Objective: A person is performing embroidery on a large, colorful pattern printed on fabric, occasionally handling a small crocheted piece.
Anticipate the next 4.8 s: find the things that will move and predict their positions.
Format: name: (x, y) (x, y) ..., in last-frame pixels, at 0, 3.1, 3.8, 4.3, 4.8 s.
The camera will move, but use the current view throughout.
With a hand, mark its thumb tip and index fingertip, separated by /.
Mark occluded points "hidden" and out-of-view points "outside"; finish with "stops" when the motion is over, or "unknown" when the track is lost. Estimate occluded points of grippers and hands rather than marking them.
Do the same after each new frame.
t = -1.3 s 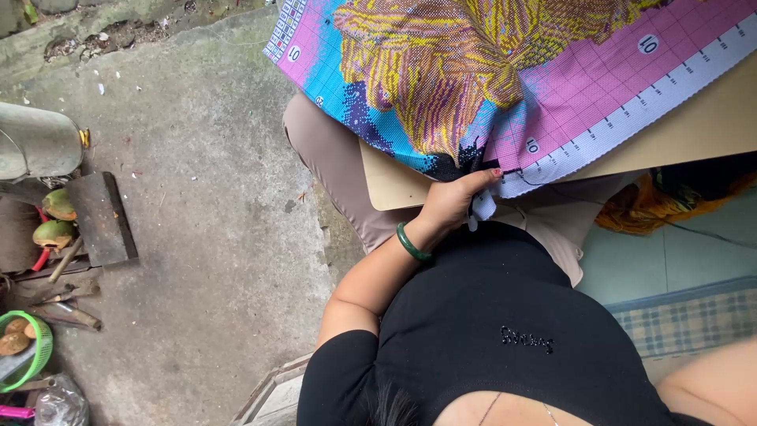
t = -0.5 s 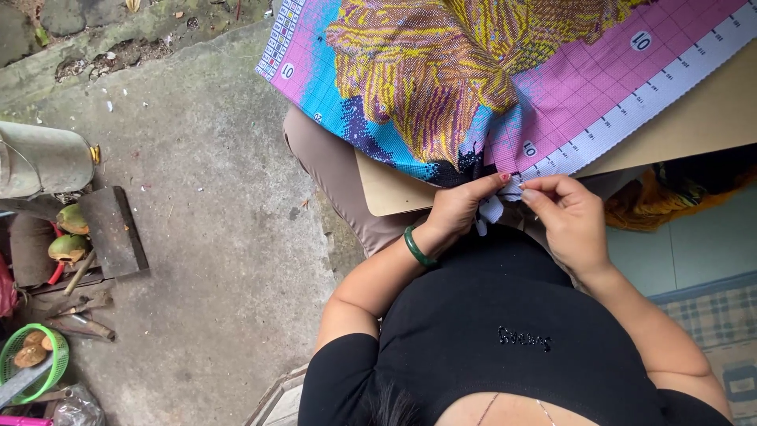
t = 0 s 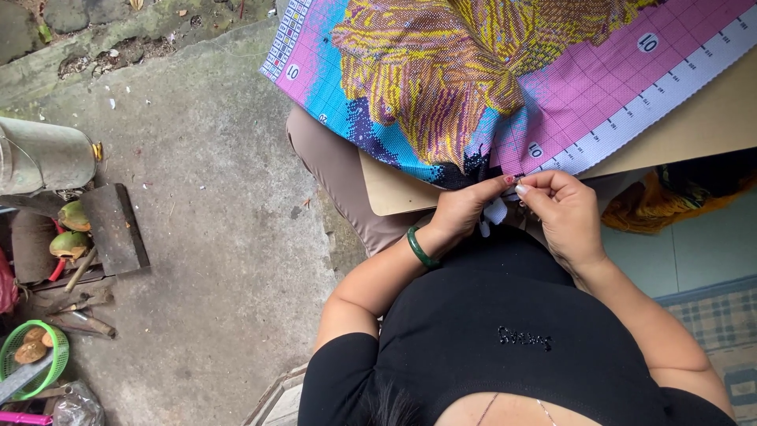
colorful goldfish embroidery fabric: (504, 66) (504, 61) (505, 63) (515, 61) (517, 58)
needle with black thread: (516, 185) hidden (516, 219) (527, 200) (518, 211)
left hand: (515, 185)/(500, 172) (499, 187)/(495, 206) (509, 174)/(498, 170) (509, 186)/(498, 173) (510, 185)/(499, 171)
right hand: (519, 190)/(519, 180) outside (533, 260)/(524, 234) (522, 245)/(527, 208) (523, 243)/(520, 221)

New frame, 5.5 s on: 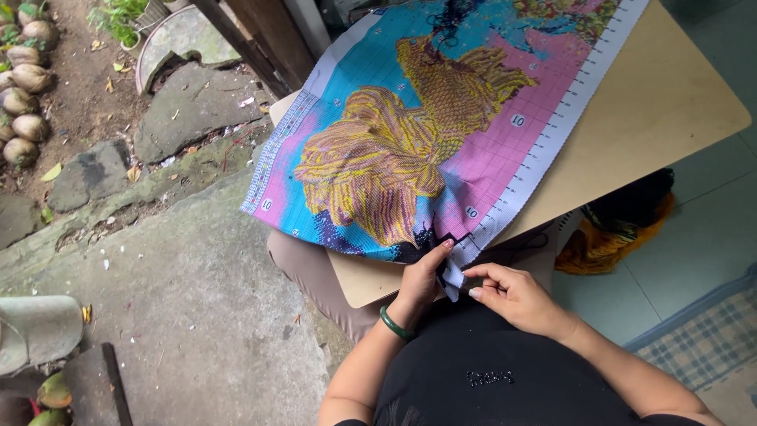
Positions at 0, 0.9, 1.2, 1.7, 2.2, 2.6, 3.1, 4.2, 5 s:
left hand: (452, 247)/(444, 237) (445, 244)/(442, 239) (442, 245)/(440, 237) (442, 244)/(440, 236) (440, 245)/(438, 237) stops
right hand: (474, 294)/(466, 277) (474, 292)/(465, 278) (476, 290)/(467, 276) (476, 293)/(467, 278) (477, 293)/(468, 279) (477, 296)/(469, 282) (479, 299)/(472, 285) (475, 310)/(468, 285) (477, 305)/(472, 298)

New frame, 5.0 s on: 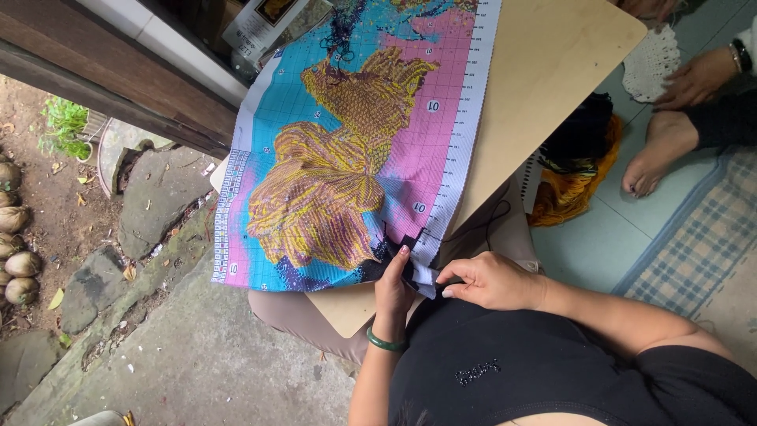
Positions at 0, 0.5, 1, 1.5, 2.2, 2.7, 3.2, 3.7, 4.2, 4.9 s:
needle with black thread: (438, 271) (459, 238) (471, 236) stops
right hand: (449, 293)/(442, 288) (482, 241)/(470, 237) (471, 235)/(480, 236) (475, 236)/(487, 237) (478, 240)/(479, 243) stops

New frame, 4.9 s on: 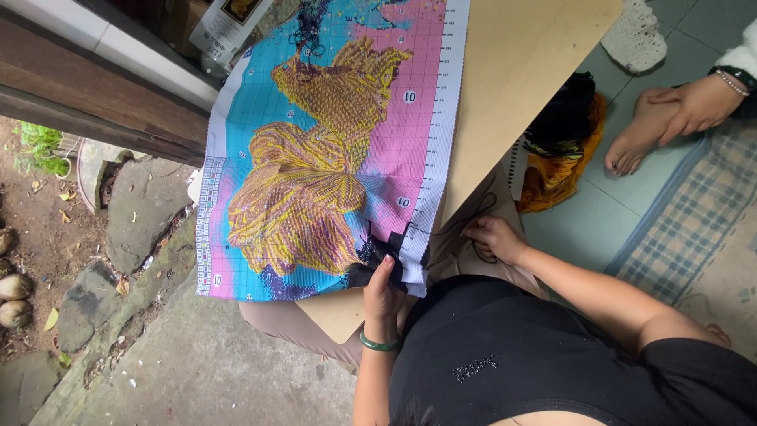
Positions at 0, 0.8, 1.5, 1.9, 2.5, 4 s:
left hand: (388, 260)/(395, 247) (387, 260)/(396, 249) (388, 257)/(399, 251) (389, 258)/(397, 247) (389, 260)/(394, 245) (365, 265)/(385, 248)

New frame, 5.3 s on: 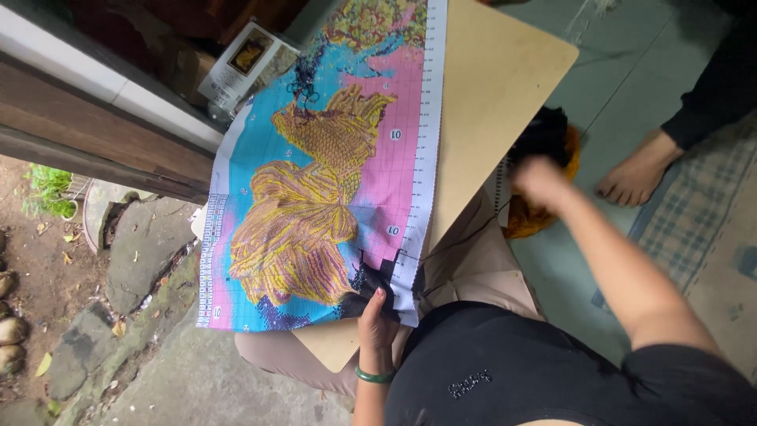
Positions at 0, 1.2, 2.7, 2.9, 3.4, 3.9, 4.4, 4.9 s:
needle with black thread: (506, 199) (463, 271) (516, 152) (473, 229) (456, 246) (458, 245) (458, 244) (463, 235)
left hand: (381, 293)/(386, 278) (383, 294)/(387, 275) (361, 300)/(377, 278) (363, 297)/(381, 278) (375, 291)/(394, 278) stops
right hand: (518, 181)/(520, 193) (466, 276)/(474, 280) (521, 125)/(521, 123) (476, 229)/(482, 232) (458, 250)/(460, 239) (461, 246)/(461, 237) (460, 247)/(461, 237) (464, 237)/(467, 228)

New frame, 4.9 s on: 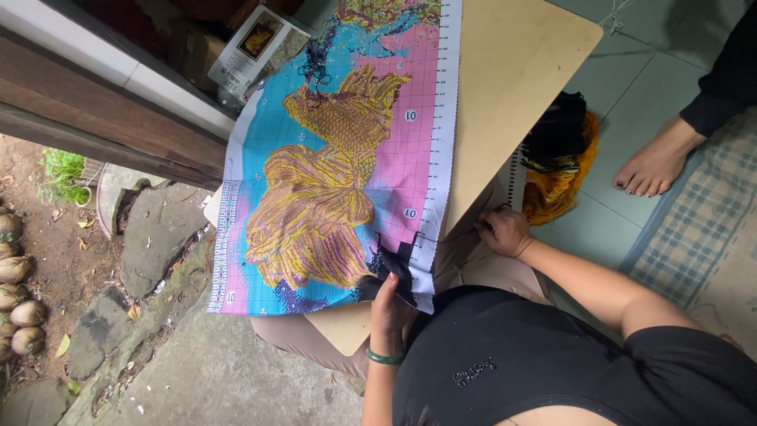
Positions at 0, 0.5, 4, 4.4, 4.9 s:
white crocheted piece with yellow hook: hidden hidden (535, 126) (487, 138) (463, 161)
left hand: (388, 274)/(408, 262) (390, 277)/(409, 265) (476, 215)/(434, 152) (485, 175)/(462, 121) (454, 179)/(439, 165)
right hand: (478, 224)/(481, 216) (486, 221)/(491, 212) (599, 84)/(595, 70) (523, 106)/(510, 95) (501, 146)/(486, 126)

